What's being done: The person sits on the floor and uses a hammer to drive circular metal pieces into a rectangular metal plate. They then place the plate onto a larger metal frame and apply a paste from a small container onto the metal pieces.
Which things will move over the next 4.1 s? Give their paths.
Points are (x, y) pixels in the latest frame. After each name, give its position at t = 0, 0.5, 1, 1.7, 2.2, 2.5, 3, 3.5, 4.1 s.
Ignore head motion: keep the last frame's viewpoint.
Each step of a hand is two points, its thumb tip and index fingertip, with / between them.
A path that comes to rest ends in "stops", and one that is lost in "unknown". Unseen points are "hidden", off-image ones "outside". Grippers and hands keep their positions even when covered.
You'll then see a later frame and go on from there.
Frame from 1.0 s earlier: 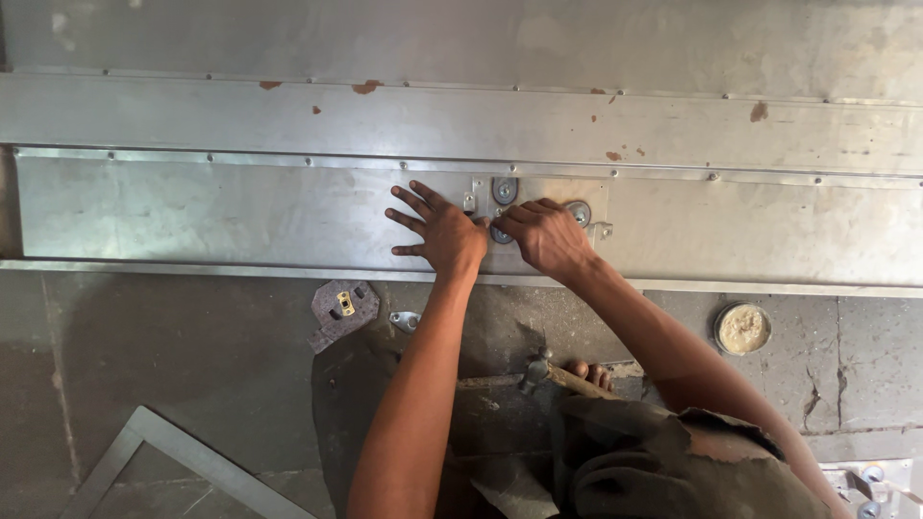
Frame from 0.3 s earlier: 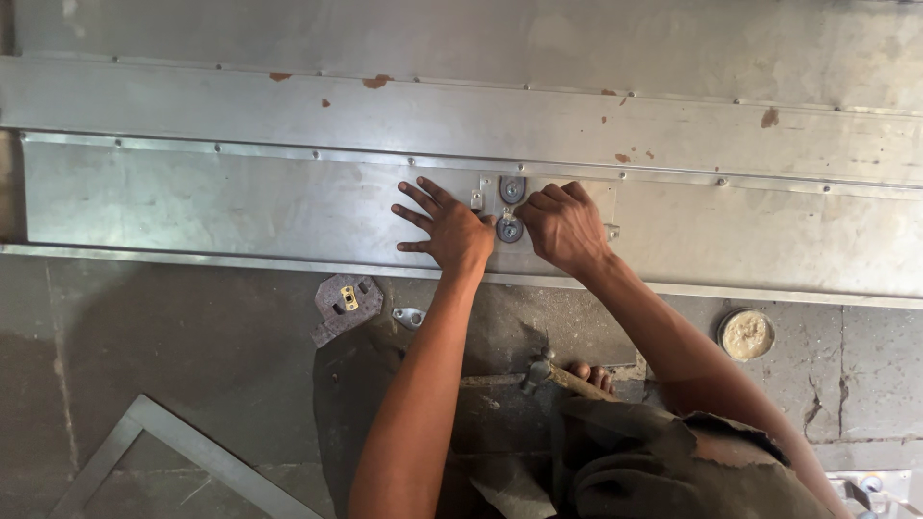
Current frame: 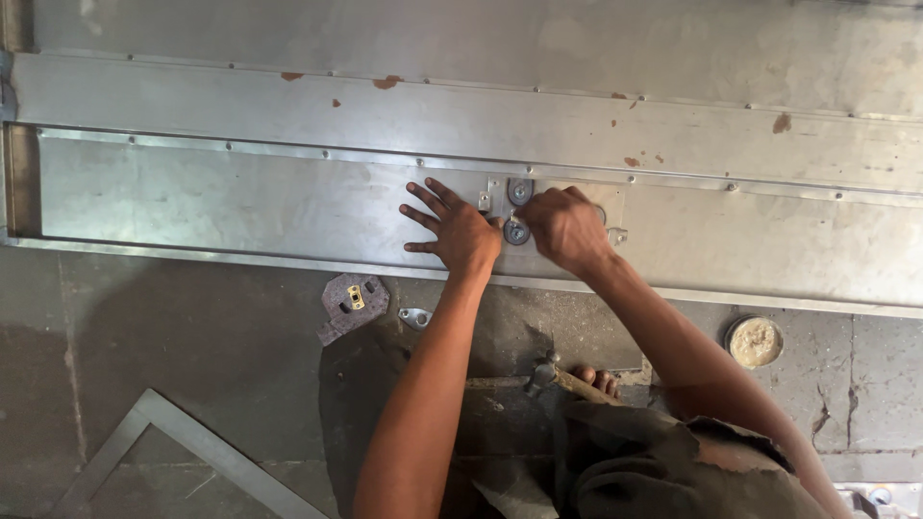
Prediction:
rectangular metal plate with round discs: (552, 216) (552, 216) (552, 216) (552, 216) (552, 216) (552, 216) (565, 205) (565, 201) (735, 140)
thin paste applicator stick: (515, 215) (511, 200) (508, 183) (512, 217) (516, 240) (618, 276) (763, 328) hidden hidden
left hand: (503, 220)/(423, 181) (502, 219)/(421, 180) (498, 219)/(418, 179) (503, 218)/(405, 177) (501, 220)/(406, 183) (493, 226)/(416, 184) (477, 206)/(439, 191) (474, 192)/(464, 193) (575, 155)/(562, 125)
right hand: (528, 213)/(518, 214) (504, 182)/(499, 175) (523, 188)/(514, 183) (495, 251)/(491, 242) (528, 259)/(524, 249) (770, 313)/(771, 301) (776, 335)/(779, 333) (780, 311)/(817, 293) (667, 369)/(732, 313)

